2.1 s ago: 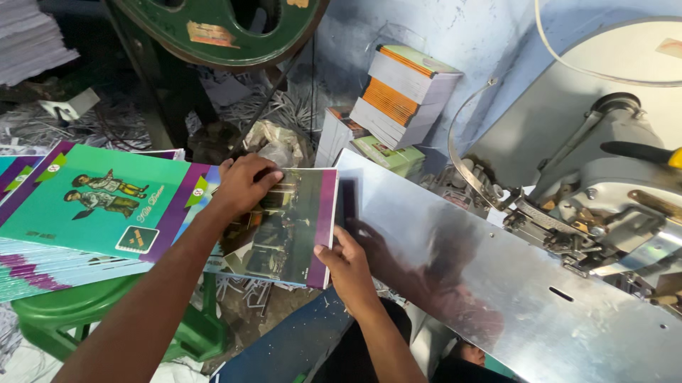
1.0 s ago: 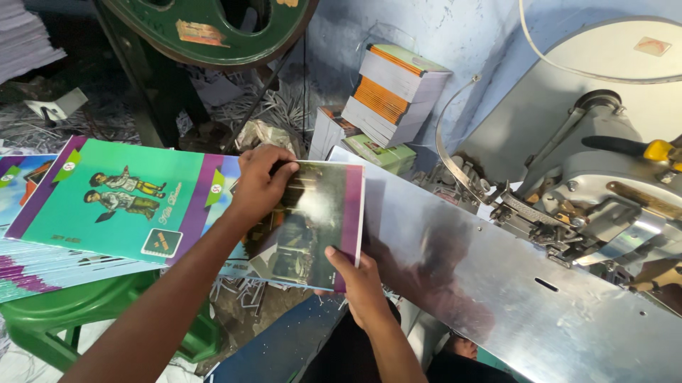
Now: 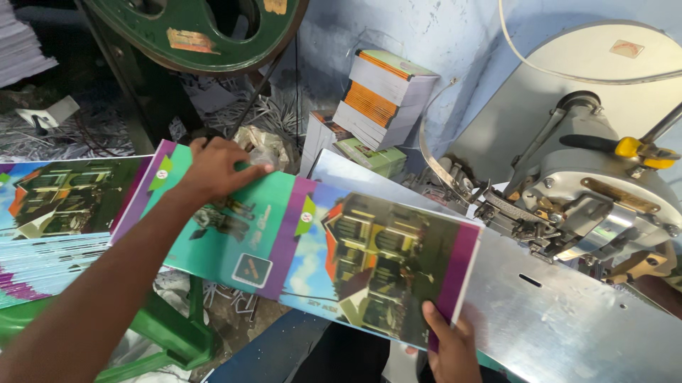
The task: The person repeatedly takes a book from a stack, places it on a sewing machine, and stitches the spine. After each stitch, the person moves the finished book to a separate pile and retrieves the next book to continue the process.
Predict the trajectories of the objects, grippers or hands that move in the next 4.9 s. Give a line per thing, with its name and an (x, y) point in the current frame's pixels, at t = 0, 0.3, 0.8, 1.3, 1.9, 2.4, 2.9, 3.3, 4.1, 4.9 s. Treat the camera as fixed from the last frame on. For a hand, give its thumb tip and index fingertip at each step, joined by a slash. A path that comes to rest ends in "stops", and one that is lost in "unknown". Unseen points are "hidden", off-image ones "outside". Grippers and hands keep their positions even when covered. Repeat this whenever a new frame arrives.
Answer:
green and blue book with dark purple bands: (290, 239) (307, 248) (313, 252) (315, 237) (323, 237) (323, 246) (333, 243) (339, 221) (349, 195) (350, 204)
left hand: (265, 175)/(243, 175) (229, 163)/(204, 159) (213, 159)/(205, 158) (172, 175)/(184, 178) (170, 154)/(179, 159) (176, 148)/(185, 151) (208, 147)/(216, 147) (217, 122)/(224, 127) (232, 111)/(242, 92) (255, 117)/(259, 106)
right hand: (429, 304)/(420, 296) (448, 315)/(442, 303) (457, 325)/(449, 311) (461, 354)/(466, 315) (492, 330)/(499, 319) (496, 337)/(500, 326) (482, 326)/(477, 315) (486, 295)/(473, 290) (501, 248)/(490, 246) (510, 252)/(498, 258)

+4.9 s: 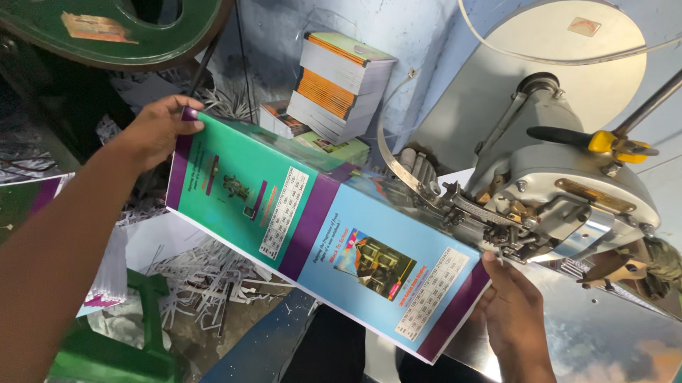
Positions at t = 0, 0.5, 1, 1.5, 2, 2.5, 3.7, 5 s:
green and blue book with dark purple bands: (318, 218) (313, 227) (328, 237) (345, 240) (349, 241) (350, 240) (379, 256) (418, 270)
left hand: (197, 125)/(200, 111) (212, 128)/(218, 113) (225, 140)/(231, 132) (242, 145)/(250, 135) (247, 146)/(254, 138) (248, 146)/(254, 137) (271, 164)/(265, 147) (305, 175)/(296, 156)
right hand: (493, 258)/(480, 261) (470, 263)/(474, 296) (487, 269)/(500, 285) (502, 279)/(539, 258) (504, 278)/(531, 254) (507, 276)/(535, 251) (535, 293)/(545, 259) (511, 289)/(546, 253)

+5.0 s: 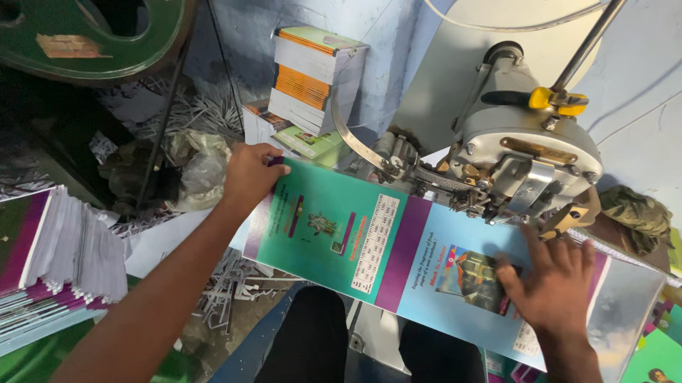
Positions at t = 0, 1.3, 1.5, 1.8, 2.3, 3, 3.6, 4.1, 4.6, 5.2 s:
green and blue book with dark purple bands: (405, 253) (432, 263) (438, 266) (452, 273) (471, 280) (498, 286) (513, 293) (536, 299) (558, 303) (564, 306)
left hand: (287, 171)/(277, 153) (310, 180)/(301, 162) (315, 181)/(305, 164) (327, 184)/(313, 161) (332, 208)/(333, 190) (355, 214)/(355, 195) (370, 219)/(371, 201) (388, 229)/(394, 209) (404, 235)/(412, 213) (411, 236)/(419, 217)
right hand: (497, 262)/(529, 224) (517, 272)/(547, 237) (509, 265)/(550, 241) (480, 260)/(518, 223) (494, 267)/(525, 229) (520, 272)/(556, 239) (489, 259)/(542, 226) (492, 263)/(526, 227) (512, 270)/(547, 244) (508, 265)/(553, 242)

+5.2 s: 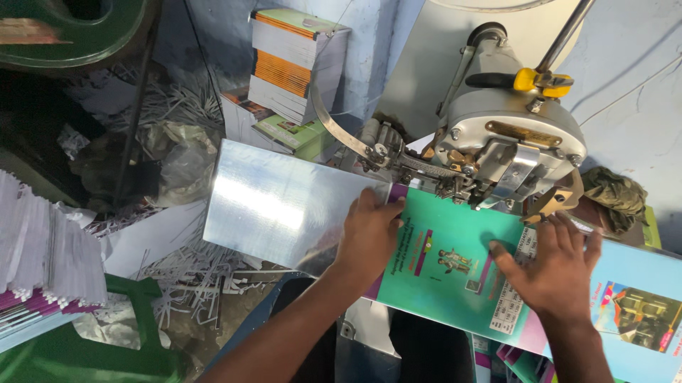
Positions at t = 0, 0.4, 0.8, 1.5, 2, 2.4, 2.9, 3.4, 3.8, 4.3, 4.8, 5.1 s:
green and blue book with dark purple bands: (546, 287) (576, 294) (593, 298) (610, 302) (625, 318) (653, 332) (681, 361) outside outside outside outside outside
left hand: (397, 223)/(404, 203) (415, 230)/(424, 207) (419, 242)/(429, 215) (425, 248)/(436, 218) (436, 255)/(448, 226) (451, 263)/(472, 231) (478, 286)/(505, 251) (500, 317)/(537, 279) (498, 322)/(533, 283) stops
right hand: (493, 249)/(536, 225) (474, 255)/(494, 208) (487, 259)/(505, 210) (500, 262)/(516, 217) (576, 294)/(574, 239) (630, 322)/(617, 260) outside outside outside outside outside outside

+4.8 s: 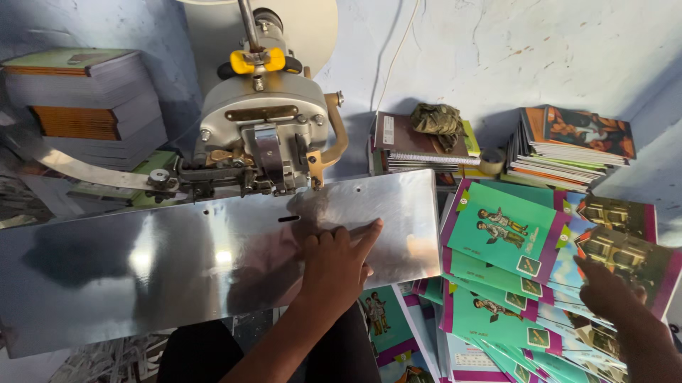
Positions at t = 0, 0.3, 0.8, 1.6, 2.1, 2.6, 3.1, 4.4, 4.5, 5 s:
green and blue book with dark purple bands: (554, 247) (559, 248) (516, 247) (516, 247) (516, 247) (516, 247) (516, 247) hidden hidden hidden
left hand: (369, 268)/(379, 221) (371, 266)/(382, 221) (361, 264)/(359, 223) (224, 261)/(208, 232) (186, 266)/(172, 236) (150, 290)/(139, 257) (68, 332)/(50, 305) outside outside outside
right hand: (584, 289)/(575, 255) (585, 269)/(586, 240) (479, 218)/(485, 187) (334, 237)/(342, 198) (266, 252)/(261, 223) (164, 253)/(148, 220) (127, 251)/(108, 213) (135, 251)/(120, 215) (133, 251)/(121, 213) (134, 245)/(126, 212)

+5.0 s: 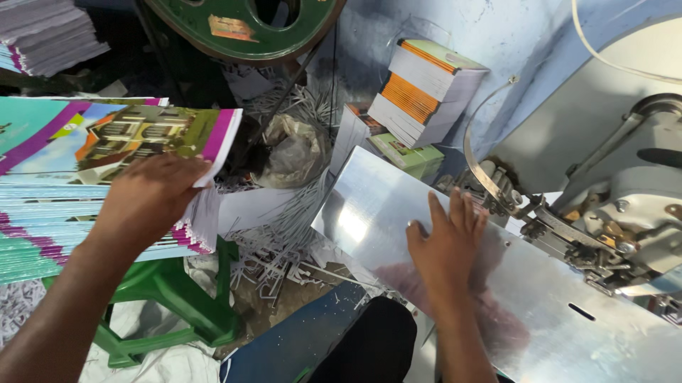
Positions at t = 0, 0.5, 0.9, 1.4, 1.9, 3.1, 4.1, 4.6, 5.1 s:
turquoise and blue book with magenta bands: (80, 138) (97, 154) (129, 162) (186, 169) (191, 180) (310, 214) (377, 249) (381, 252) (371, 242)
left hand: (202, 184)/(206, 166) (260, 199)/(270, 183) (315, 249)/(297, 219) (268, 135)/(258, 115) (266, 150)/(253, 130) (320, 157)/(306, 142) (287, 148)/(262, 115) (213, 169)/(228, 169) (217, 142)/(222, 132)
right hand: (414, 220)/(430, 194) (301, 177)/(285, 186) (306, 197)/(297, 188) (349, 219)/(340, 204) (347, 227)/(340, 208) (457, 302)/(448, 294) (535, 368)/(526, 348) (549, 373)/(539, 357) (529, 369)/(519, 366)

